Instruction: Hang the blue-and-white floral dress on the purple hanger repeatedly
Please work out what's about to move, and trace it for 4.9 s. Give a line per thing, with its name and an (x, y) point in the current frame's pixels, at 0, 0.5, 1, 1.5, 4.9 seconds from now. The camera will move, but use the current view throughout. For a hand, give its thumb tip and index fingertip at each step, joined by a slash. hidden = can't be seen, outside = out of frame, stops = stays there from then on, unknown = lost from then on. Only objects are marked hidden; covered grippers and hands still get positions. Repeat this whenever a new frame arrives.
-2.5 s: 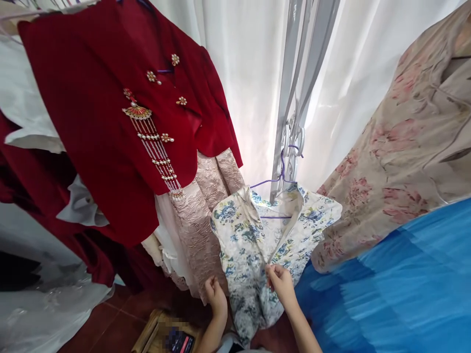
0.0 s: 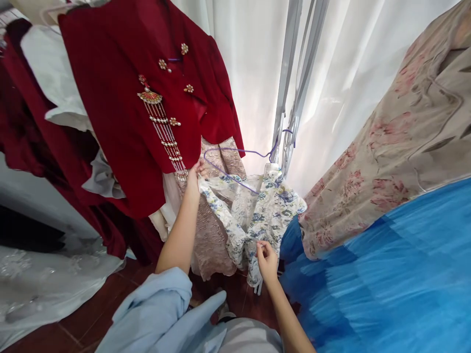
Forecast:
blue-and-white floral dress: (258, 226) (257, 300) (260, 267) (238, 233) (274, 236)
left hand: (204, 159)/(203, 165) (275, 275)/(273, 279) (225, 246)/(228, 248) (197, 220)/(196, 223) unknown
right hand: (258, 245)/(256, 245) (262, 280)/(266, 285) (312, 205)/(307, 206) (277, 186)/(274, 195) (259, 255)/(261, 260)

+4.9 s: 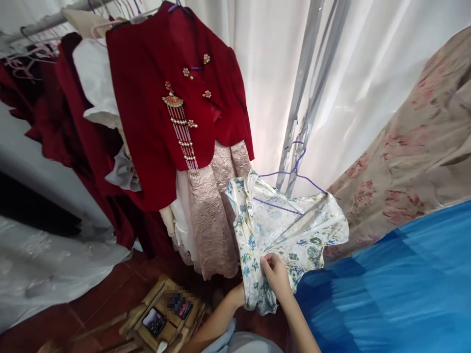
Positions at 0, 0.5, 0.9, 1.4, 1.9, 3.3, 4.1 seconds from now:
blue-and-white floral dress: (278, 240) (275, 238) (281, 242) (273, 245) (272, 247) (281, 225) (274, 235)
right hand: (262, 257)/(264, 263) (256, 259)/(258, 264) (266, 269)/(266, 272) (264, 287)/(268, 298) (263, 274)/(263, 288) (282, 218)/(281, 226) (270, 253)/(270, 259)

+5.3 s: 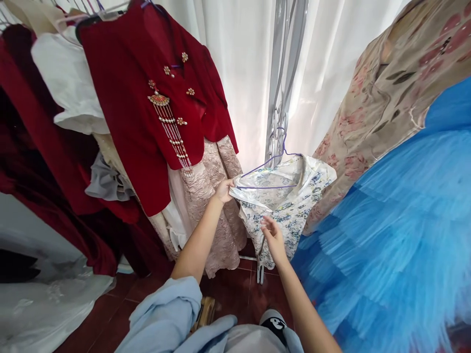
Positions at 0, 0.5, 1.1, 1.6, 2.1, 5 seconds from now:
blue-and-white floral dress: (280, 208) (276, 223) (311, 249) (283, 220) (262, 209) hidden
left hand: (235, 186)/(242, 180) (258, 203)/(260, 202) (281, 247)/(276, 250) (264, 222)/(252, 228) (225, 205)/(224, 205) unknown
right hand: (262, 227)/(262, 219) (252, 224)/(255, 216) (325, 200)/(327, 207) (303, 172)/(299, 171) (293, 172)/(296, 180) (286, 271)/(281, 275)

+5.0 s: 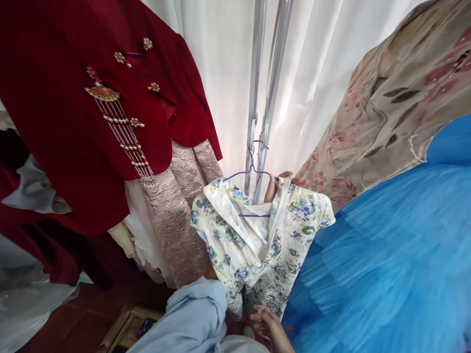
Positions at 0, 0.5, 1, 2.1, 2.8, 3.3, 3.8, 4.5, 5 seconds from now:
blue-and-white floral dress: hidden (257, 242) (248, 241) (239, 246) (242, 239) (245, 239) (247, 227) (247, 240) (263, 315)
right hand: (258, 307)/(254, 309) (262, 261)/(266, 256) (245, 259)/(249, 269) (247, 181)/(243, 191) (245, 193)/(248, 195) (249, 193)/(249, 202) (246, 229)/(249, 238) (210, 258)/(214, 237) (285, 274)/(288, 274)

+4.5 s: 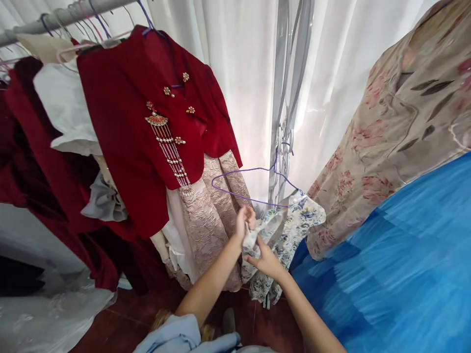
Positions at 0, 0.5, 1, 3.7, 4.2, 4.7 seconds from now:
blue-and-white floral dress: (280, 240) (309, 314) (271, 264) hidden (278, 249) (272, 253)
left hand: (246, 202)/(251, 213) (284, 319)/(276, 309) (240, 251)/(236, 256) unknown
right hand: (246, 258)/(246, 238) (328, 271)/(330, 272) (305, 186)/(296, 188) (274, 288)/(276, 294) (275, 265)/(278, 276) (271, 283)/(276, 294)

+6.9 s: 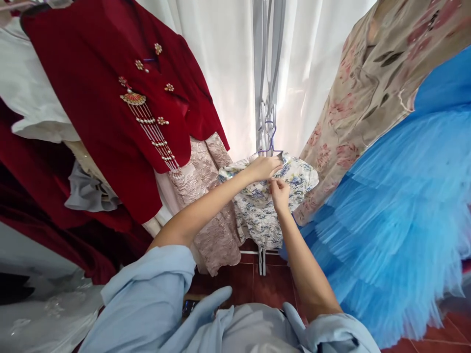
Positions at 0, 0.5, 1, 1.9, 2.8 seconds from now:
blue-and-white floral dress: (266, 202) (264, 197) (255, 211) (261, 308) (245, 245)
left hand: (280, 167)/(277, 169) (270, 145)/(268, 151) (228, 170)/(226, 178) (260, 296)/(262, 286) (232, 167)/(235, 172)
right hand: (272, 178)/(269, 184) (264, 212)/(267, 221) (257, 225)/(261, 218) (255, 276)/(256, 279) (305, 256)/(305, 254)

